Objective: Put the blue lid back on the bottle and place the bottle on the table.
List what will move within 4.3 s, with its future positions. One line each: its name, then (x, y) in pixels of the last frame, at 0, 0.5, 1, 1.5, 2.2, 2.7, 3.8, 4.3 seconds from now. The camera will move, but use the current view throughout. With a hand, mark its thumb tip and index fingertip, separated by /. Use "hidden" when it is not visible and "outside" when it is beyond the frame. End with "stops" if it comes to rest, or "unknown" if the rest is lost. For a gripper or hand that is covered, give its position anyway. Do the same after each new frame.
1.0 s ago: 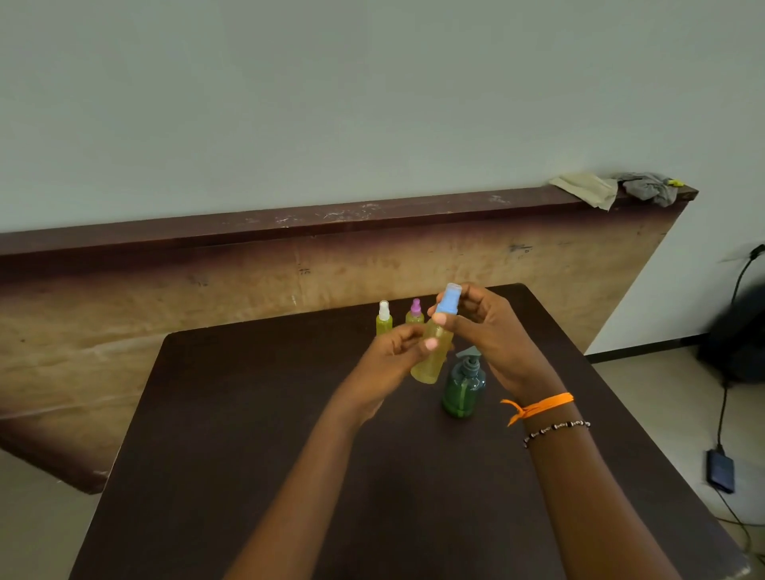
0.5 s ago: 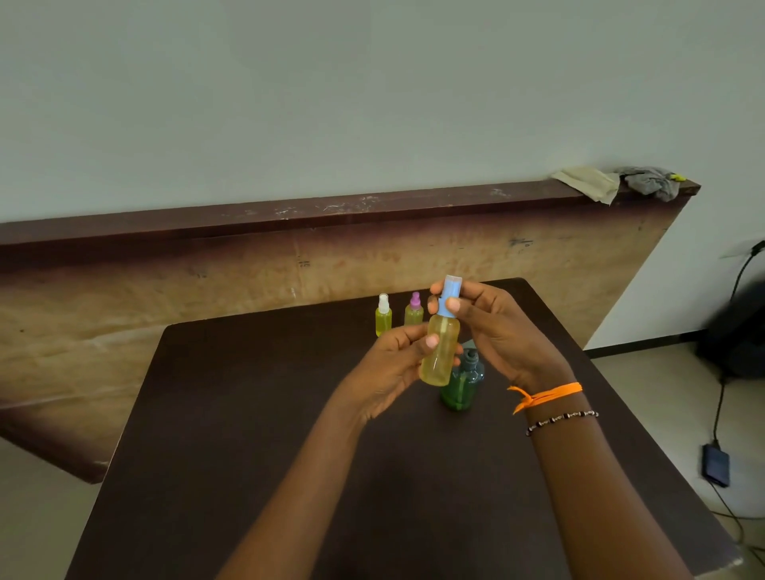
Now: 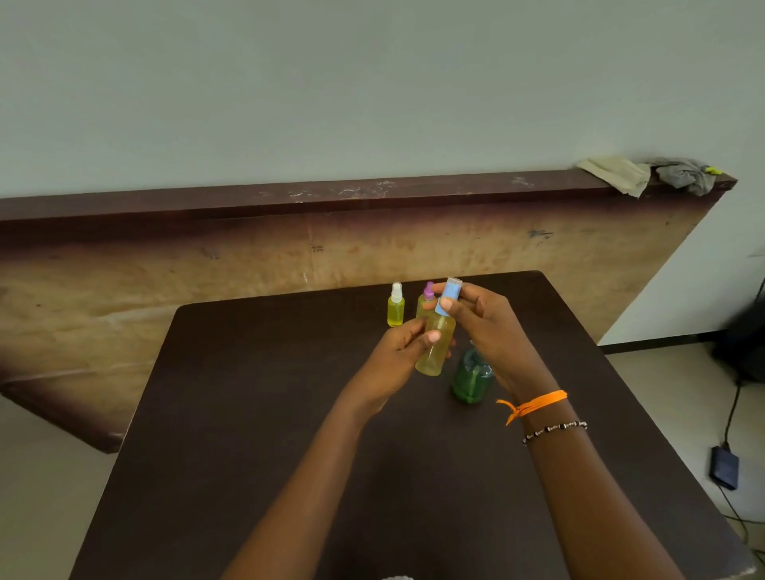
small yellow spray bottle with blue lid: (438, 331) (386, 305) (361, 302) (365, 306) (382, 320) (375, 312) (362, 310) (364, 312)
left hand: (437, 332)/(452, 325) (373, 322)/(367, 311) (364, 312)/(362, 300) (367, 312)/(363, 297) (381, 325)/(378, 312) (378, 315)/(373, 301) (348, 342)/(340, 323) (358, 338)/(352, 320)
right hand: (440, 300)/(429, 288) (385, 296)/(386, 282) (360, 298)/(359, 286) (375, 285)/(364, 277) (375, 294)/(382, 293) (377, 313)/(371, 291) (368, 313)/(367, 296) (372, 314)/(376, 290)

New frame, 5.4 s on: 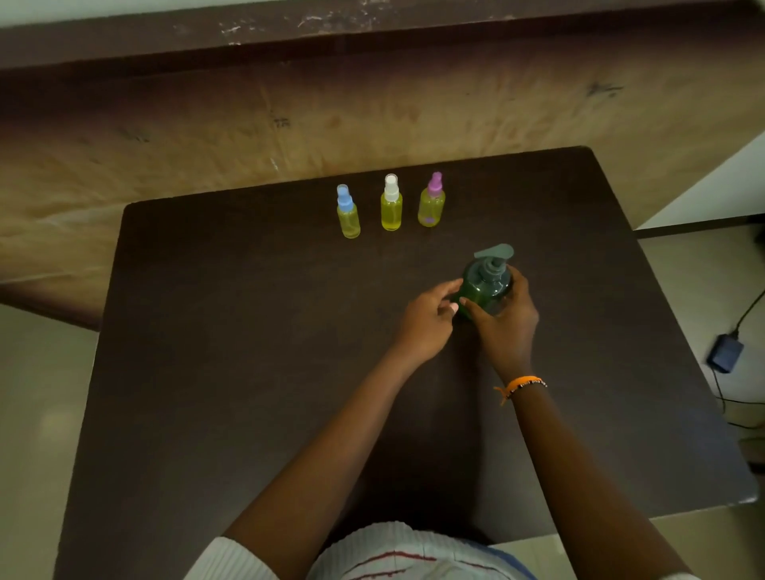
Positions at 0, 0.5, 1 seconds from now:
green pump bottle: (485, 285) (481, 231) (483, 215)
left hand: (452, 303)/(462, 277) (439, 273)/(439, 248) (429, 265)/(427, 242)
right hand: (461, 301)/(499, 265) (458, 245)/(496, 212) (462, 232)/(499, 200)

